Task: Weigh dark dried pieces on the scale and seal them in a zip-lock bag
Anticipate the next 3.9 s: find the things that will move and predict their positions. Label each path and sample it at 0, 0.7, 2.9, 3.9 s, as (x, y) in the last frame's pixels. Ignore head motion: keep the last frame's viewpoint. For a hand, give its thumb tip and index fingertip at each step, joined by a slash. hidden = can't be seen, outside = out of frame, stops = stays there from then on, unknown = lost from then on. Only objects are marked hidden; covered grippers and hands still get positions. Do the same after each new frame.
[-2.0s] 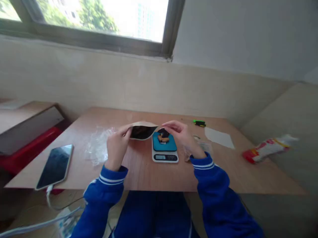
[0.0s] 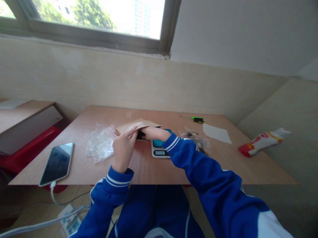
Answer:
right hand: (137, 136)/(129, 132) (151, 134)/(136, 131) unknown

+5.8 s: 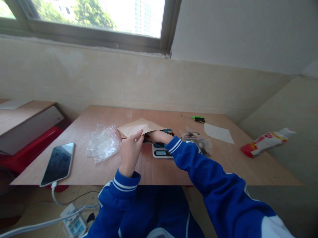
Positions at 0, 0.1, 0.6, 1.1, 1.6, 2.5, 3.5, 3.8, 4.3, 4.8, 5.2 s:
brown paper pouch with red label: (139, 130) (139, 129) (140, 127) (133, 115) (131, 114) stops
dark dried piece with tan underside: (170, 142) (170, 142) (170, 142) (170, 142) (170, 142) (170, 142) (170, 142) (172, 142) (211, 147) (230, 153) (223, 152)
dark oblong dried piece: hidden hidden (156, 124) (160, 125) (159, 128) (156, 131) stops
left hand: (142, 135)/(141, 130) (141, 134)/(140, 129) (137, 126)/(137, 123) (126, 106)/(123, 108) (120, 111)/(120, 107) (120, 112)/(120, 112) (116, 148)/(118, 143) (117, 148)/(121, 145) (118, 149)/(120, 147) (115, 149)/(118, 147) (114, 150)/(116, 148)

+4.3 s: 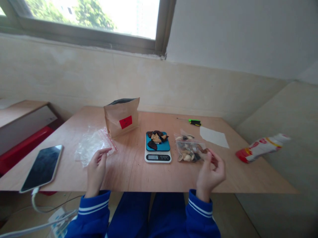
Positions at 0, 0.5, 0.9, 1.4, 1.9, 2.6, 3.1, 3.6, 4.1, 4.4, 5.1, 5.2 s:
dark dried piece with tan underside: (203, 153) (223, 159) (217, 158) (210, 156) (155, 122) hidden hidden hidden hidden hidden hidden hidden
dark oblong dried piece: (150, 134) (150, 134) (150, 134) (150, 134) (150, 134) (150, 134) (150, 134) (150, 134) (149, 132) (151, 115) (269, 100) (273, 104)
left hand: (107, 153)/(110, 151) (104, 153)/(108, 150) (103, 154)/(106, 152) (103, 155)/(106, 153) (103, 155)/(106, 153) (95, 159)/(100, 157) (98, 157)/(102, 156) (101, 157)/(105, 156) (101, 157)/(105, 156) (100, 158)/(104, 156) (103, 159)/(107, 158) (103, 158)/(107, 157)
right hand: (210, 154)/(210, 151) (231, 163)/(233, 163) (223, 161)/(226, 160) (217, 158)/(218, 158) (162, 120)/(159, 120) (130, 101)/(126, 99) (164, 136)/(163, 132) (159, 133)/(157, 129) (149, 134)/(149, 134) (150, 117)/(151, 117) (269, 103)/(274, 105) (272, 108)/(277, 108)

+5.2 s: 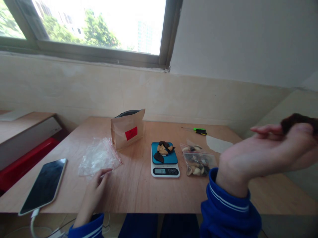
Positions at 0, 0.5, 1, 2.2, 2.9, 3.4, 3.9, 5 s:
clear zip-lock bag: (100, 156) (100, 156) (100, 158) (129, 159) (148, 156) (154, 159) (141, 163) (140, 164)
dark oblong dried piece: (299, 124) (146, 104) hidden hidden hidden hidden hidden hidden
left hand: (108, 173)/(111, 171) (110, 175)/(115, 172) (108, 173)/(113, 170) (142, 182)/(144, 169) (156, 176)/(154, 164) (147, 171)/(146, 176) (139, 161)/(135, 162) (135, 161)/(131, 162)
right hand: (295, 126)/(304, 128) (147, 105)/(146, 103) (139, 113)/(132, 109) (145, 165)/(138, 161) (161, 162)/(151, 160) (165, 162)/(156, 168) (156, 161)/(156, 148) (162, 145)/(158, 144)

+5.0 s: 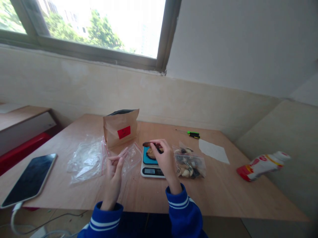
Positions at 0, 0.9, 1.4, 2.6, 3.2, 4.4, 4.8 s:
clear zip-lock bag: (128, 162) (128, 163) (131, 163) (134, 166) hidden (154, 170) (150, 173)
tan and brown dried pieces: (151, 147) (128, 160) (137, 159) hidden hidden hidden hidden
left hand: (123, 159)/(120, 160) (119, 160)/(117, 162) (120, 159)/(119, 161) (123, 159)/(129, 156) unknown
right hand: (151, 144)/(149, 144) (154, 146)/(151, 142) (158, 145)/(154, 141) (160, 144)/(158, 139) (141, 154)/(137, 143) (171, 160)/(167, 163) (166, 164)/(160, 166)

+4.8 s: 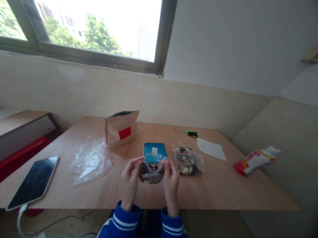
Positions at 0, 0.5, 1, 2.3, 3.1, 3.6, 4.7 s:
left hand: (142, 162)/(142, 159) (135, 160)/(133, 158) (130, 162)/(131, 165) (131, 161)/(132, 163) (141, 165)/(140, 166) (138, 165)/(137, 167) (141, 167)/(140, 170)
right hand: (167, 161)/(160, 164) (167, 163)/(158, 161) (171, 165)/(165, 165) (168, 166)/(165, 161) (166, 164)/(163, 166) (161, 169)/(160, 167) (153, 171)/(153, 167)

